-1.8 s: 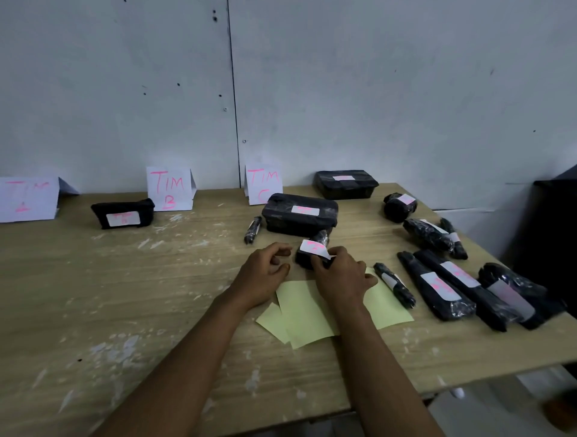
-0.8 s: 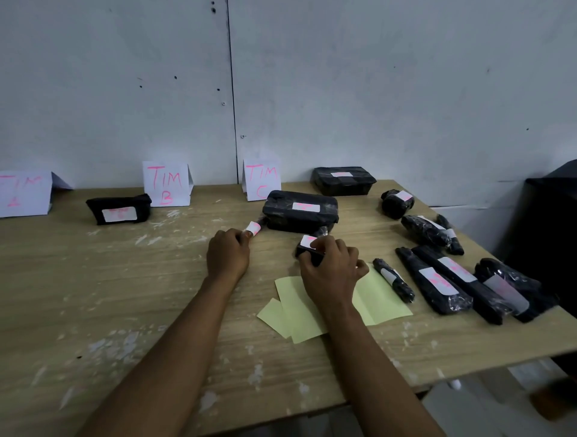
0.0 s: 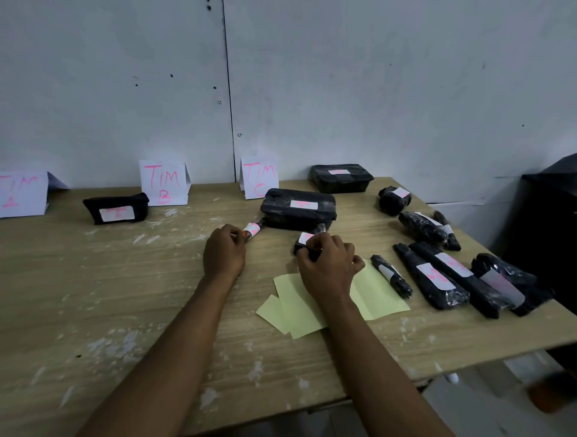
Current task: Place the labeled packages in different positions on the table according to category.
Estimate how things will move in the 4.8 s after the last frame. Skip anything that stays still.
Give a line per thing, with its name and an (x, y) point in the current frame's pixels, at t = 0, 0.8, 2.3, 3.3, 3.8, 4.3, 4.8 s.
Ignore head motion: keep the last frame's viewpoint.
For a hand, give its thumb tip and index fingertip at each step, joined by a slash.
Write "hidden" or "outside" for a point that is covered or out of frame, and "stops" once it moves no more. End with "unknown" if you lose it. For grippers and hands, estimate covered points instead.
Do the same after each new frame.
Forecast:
black wrapped rectangular box with label: (298, 209) (290, 207) (132, 250) outside outside outside outside
short black cylindrical package with label: (252, 231) (261, 239) (273, 247) stops
left hand: (242, 232)/(240, 234) (244, 240)/(252, 235) (102, 252)/(98, 257) (41, 253)/outside (7, 245)/outside (3, 238)/outside (7, 246)/outside
right hand: (304, 247)/(310, 241) (314, 211)/(314, 207) (167, 248)/(170, 238) (54, 259)/(41, 234) (21, 247)/(10, 223) (16, 240)/(2, 219) (11, 240)/(4, 215)

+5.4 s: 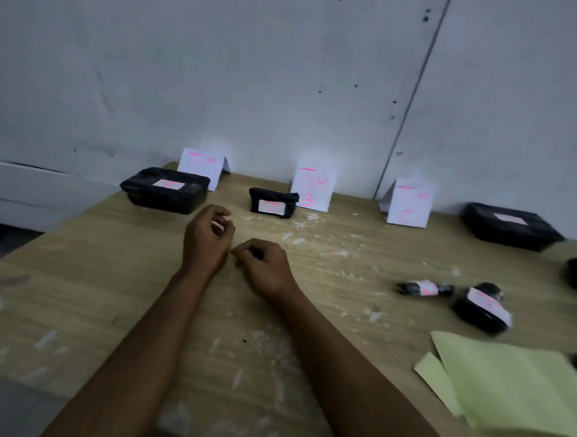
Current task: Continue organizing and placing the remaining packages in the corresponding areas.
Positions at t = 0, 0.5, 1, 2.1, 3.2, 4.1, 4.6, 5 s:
short black cylindrical package with label: (426, 288) (426, 288) (435, 291) (340, 274) (239, 245) (130, 216) (128, 214) (125, 212)
left hand: (229, 223)/(230, 214) (329, 285)/(334, 286) (438, 308)/(413, 298) (337, 287)/(347, 272) (230, 251)/(228, 246) (115, 221)/(113, 222) (114, 225)/(111, 219) (106, 224)/(102, 214)
right hand: (240, 254)/(232, 256) (354, 282)/(346, 290) (423, 283)/(413, 286) (364, 288)/(357, 262) (281, 275)/(285, 264) (197, 247)/(211, 236) stops

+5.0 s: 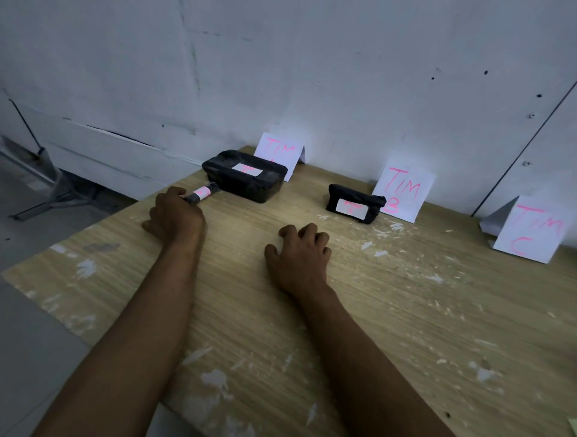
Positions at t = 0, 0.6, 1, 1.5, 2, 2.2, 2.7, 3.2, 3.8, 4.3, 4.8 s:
small knobbed black package with label: outside outside outside outside outside outside outside outside outside (567, 348) (568, 344)
left hand: (184, 203)/(181, 192) (193, 201)/(179, 188) (265, 245)/(268, 239) (394, 306)/(399, 301) (517, 366)/(531, 368) (545, 371)/(560, 372) outside outside outside/(574, 363) (552, 360)/(550, 342) (549, 355)/(544, 337)
right hand: (269, 242)/(283, 228) (267, 243)/(284, 228) (302, 260)/(295, 252) (446, 343)/(431, 332) outside outside outside outside outside outside outside

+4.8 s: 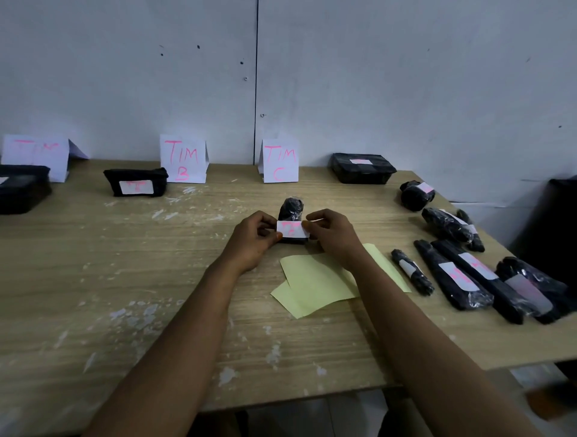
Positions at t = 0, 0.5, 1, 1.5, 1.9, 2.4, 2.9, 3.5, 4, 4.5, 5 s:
small knobbed black package with label: (292, 223) (292, 225) (283, 217) (267, 204) (259, 189) (251, 181) stops
left hand: (280, 234)/(276, 225) (280, 236)/(277, 226) (271, 229)/(268, 220) (256, 213)/(256, 204) (255, 206)/(244, 187) (255, 201)/(237, 184) (254, 201)/(237, 182) (250, 196)/(239, 180) (249, 195)/(238, 180) (247, 195)/(230, 178) (254, 203)/(234, 179)
right hand: (305, 222)/(307, 220) (305, 229)/(307, 223) (297, 231)/(300, 223) (278, 218)/(281, 210) (268, 200)/(271, 193) (260, 188)/(263, 179) (259, 185)/(264, 182) (260, 181)/(268, 198) (255, 187)/(262, 190) (249, 186)/(260, 190) (262, 203)/(275, 191)

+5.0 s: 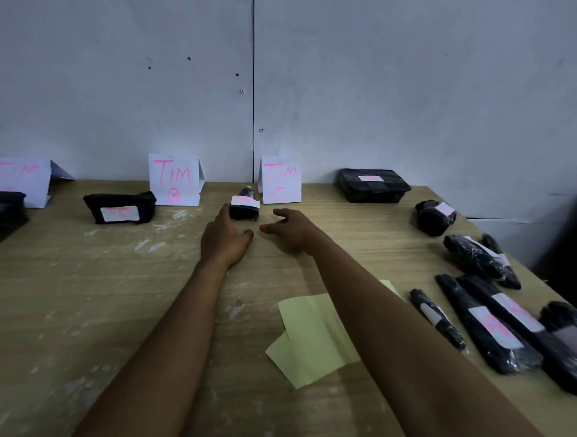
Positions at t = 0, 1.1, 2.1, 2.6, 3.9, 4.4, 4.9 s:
slim black cylindrical package with label: (436, 318) (436, 318) (391, 284) (353, 261) (284, 222) (268, 209) (264, 211)
left hand: (250, 229)/(228, 202) (342, 301)/(338, 291) (355, 341)/(359, 311) (346, 315)/(350, 303) (248, 226)/(251, 229) (245, 216)/(249, 218) (247, 219)/(251, 222)
right hand: (258, 230)/(274, 214) (390, 298)/(382, 292) (407, 291)/(405, 277) (369, 261)/(362, 262) (281, 227)/(290, 230) (269, 211)/(274, 213) (263, 218)/(271, 214)

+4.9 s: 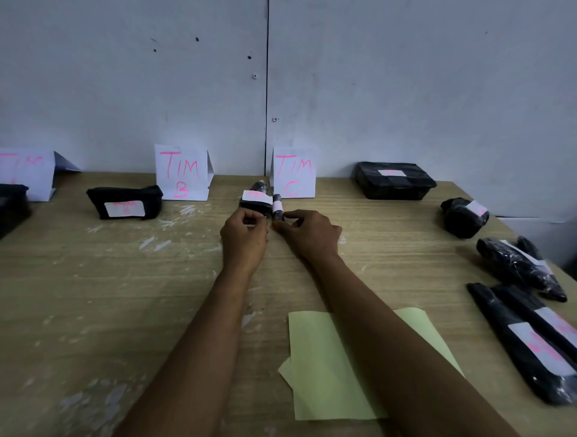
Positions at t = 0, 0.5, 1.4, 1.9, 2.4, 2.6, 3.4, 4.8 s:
black wrapped rectangular box with label: (393, 180) (393, 180) (393, 180) (393, 180) (393, 180) (395, 180) (378, 199) (347, 204)
left hand: (260, 217)/(264, 220) (264, 218)/(267, 220) (371, 320)/(349, 279) (360, 267)/(350, 254) (347, 239)/(337, 242) (349, 237)/(337, 241) (345, 230)/(335, 227) (323, 214)/(312, 209)
right hand: (276, 217)/(285, 212) (275, 220)/(289, 214) (351, 258)/(353, 248) (366, 241)/(389, 222) (358, 209)/(389, 183) (361, 201)/(386, 174) (359, 216)/(365, 200) (364, 232)/(381, 202)

